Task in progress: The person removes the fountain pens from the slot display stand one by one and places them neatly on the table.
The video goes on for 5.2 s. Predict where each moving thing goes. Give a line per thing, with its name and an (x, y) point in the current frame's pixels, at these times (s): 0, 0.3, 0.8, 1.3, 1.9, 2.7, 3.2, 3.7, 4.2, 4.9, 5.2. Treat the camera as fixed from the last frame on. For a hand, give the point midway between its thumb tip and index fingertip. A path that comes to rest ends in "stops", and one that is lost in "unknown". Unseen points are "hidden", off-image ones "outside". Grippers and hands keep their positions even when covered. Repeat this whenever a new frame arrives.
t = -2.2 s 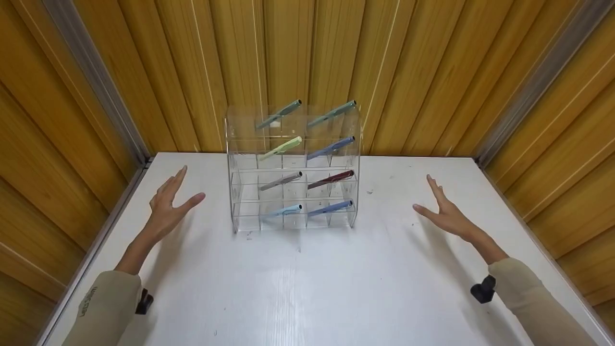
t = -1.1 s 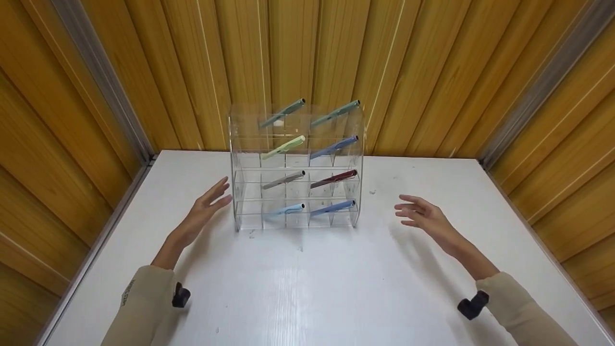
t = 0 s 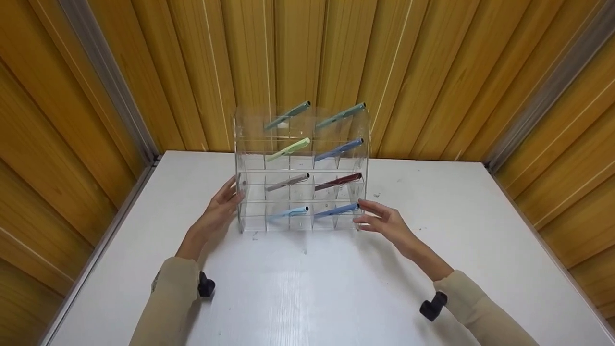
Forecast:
steel blue fountain pen: (337, 210) (337, 210) (337, 210) (337, 211) (340, 209) (353, 204) (362, 209) (370, 213) (374, 222) (380, 229) (381, 234)
right hand: (365, 212) (355, 212) (346, 212) (347, 211) (352, 208) (369, 200) (377, 201) (382, 204) (387, 211) (391, 218) (391, 221)

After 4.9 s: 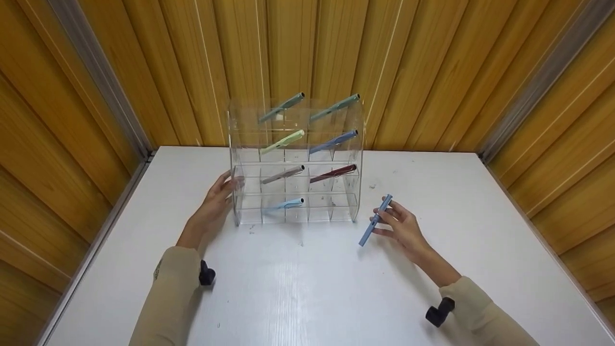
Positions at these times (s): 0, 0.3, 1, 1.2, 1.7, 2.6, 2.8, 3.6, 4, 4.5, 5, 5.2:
steel blue fountain pen: (376, 220) (376, 224) (379, 230) (378, 232) (377, 235) (375, 238) (375, 238) stops
right hand: (386, 208) (386, 212) (383, 217) (382, 219) (380, 221) (375, 224) (375, 225) (378, 219) (369, 217) (346, 212) (330, 204) (321, 206)

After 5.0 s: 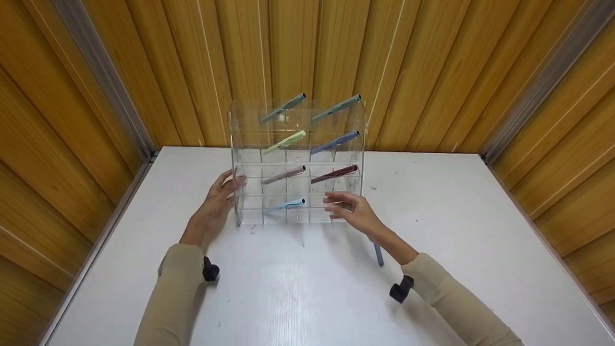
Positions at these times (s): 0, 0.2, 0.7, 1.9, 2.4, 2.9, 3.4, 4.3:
pale sky blue fountain pen: (285, 205) (285, 205) (285, 205) (288, 203) (304, 196) (328, 207) (355, 216) (393, 222)
right hand: (331, 205) (322, 206) (303, 205) (298, 204) (321, 187) (349, 191) (373, 200) (401, 207)

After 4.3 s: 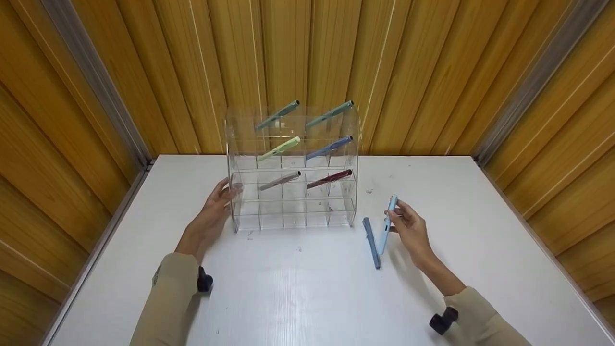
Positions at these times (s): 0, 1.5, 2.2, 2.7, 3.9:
pale sky blue fountain pen: (388, 225) (391, 238) (389, 243) stops
right hand: (396, 210) (392, 222) (389, 228) (392, 226) (355, 192)

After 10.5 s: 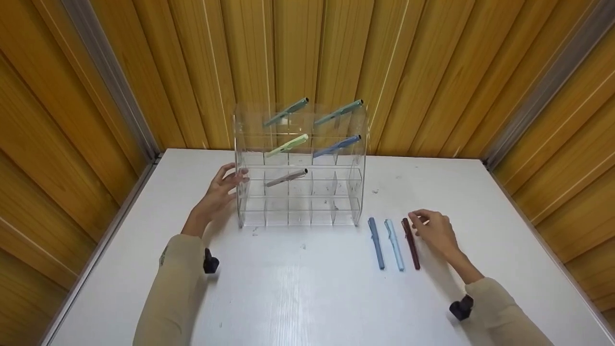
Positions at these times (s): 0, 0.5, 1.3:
right hand: (414, 218) (385, 203) (335, 185)

